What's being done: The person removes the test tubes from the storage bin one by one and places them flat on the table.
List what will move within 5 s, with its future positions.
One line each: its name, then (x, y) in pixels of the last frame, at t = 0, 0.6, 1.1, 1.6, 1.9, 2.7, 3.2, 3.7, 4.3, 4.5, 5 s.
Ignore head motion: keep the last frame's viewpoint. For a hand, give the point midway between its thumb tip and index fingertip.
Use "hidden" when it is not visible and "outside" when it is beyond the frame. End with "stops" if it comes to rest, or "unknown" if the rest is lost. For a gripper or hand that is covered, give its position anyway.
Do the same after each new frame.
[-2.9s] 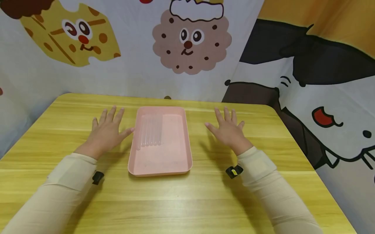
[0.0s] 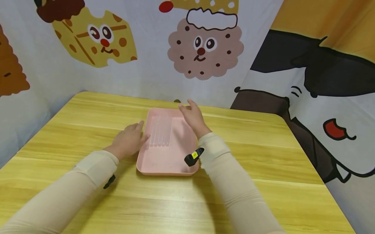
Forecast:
right hand: (185, 101) (182, 106) (179, 110) (178, 115) (178, 116) (175, 119) (171, 120) stops

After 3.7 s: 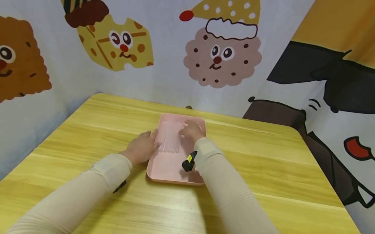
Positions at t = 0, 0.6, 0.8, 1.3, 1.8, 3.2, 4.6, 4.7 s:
clear test tube: (179, 138) (179, 138) (180, 138) (181, 137) (183, 135) (209, 128) (216, 136) (216, 138)
right hand: (183, 127) (183, 127) (183, 126) (184, 125) (186, 122) (212, 116) (219, 128) (218, 129)

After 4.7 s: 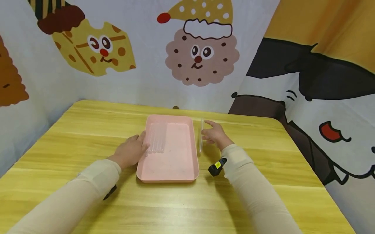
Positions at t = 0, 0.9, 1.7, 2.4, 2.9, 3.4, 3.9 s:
clear test tube: (202, 135) (200, 141) stops
right hand: (203, 126) (203, 131) (202, 132) (202, 133) (203, 133) stops

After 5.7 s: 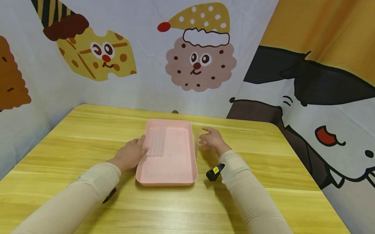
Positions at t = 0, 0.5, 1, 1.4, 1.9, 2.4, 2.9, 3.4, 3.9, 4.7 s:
right hand: (202, 132) (198, 121) (189, 116) (182, 116) (175, 121) (172, 123) (171, 125) (170, 127) (169, 130) (166, 131)

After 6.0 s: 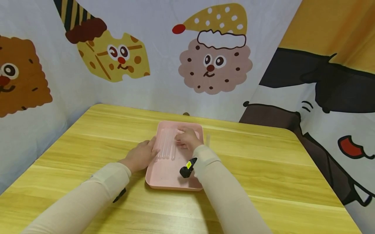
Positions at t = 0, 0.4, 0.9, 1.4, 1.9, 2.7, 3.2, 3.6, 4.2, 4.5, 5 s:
clear test tube: (175, 144) (175, 142) (180, 136) (187, 132) (197, 133) (205, 135) (208, 137) (212, 139) (214, 143) (214, 146) (214, 149)
right hand: (177, 133) (178, 129) (182, 126) (190, 122) (199, 122) (209, 123) (212, 125) (215, 128) (218, 134) (219, 136) (218, 139)

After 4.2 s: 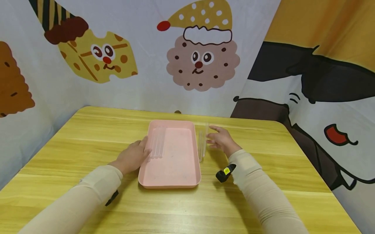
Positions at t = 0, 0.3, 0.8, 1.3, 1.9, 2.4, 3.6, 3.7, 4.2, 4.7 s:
clear test tube: (206, 140) (206, 143) (206, 146) (206, 148) (206, 148) (205, 148) stops
right hand: (210, 130) (210, 133) (210, 136) (209, 137) (209, 138) (208, 138) (209, 137) (209, 136) (208, 126) (201, 117)

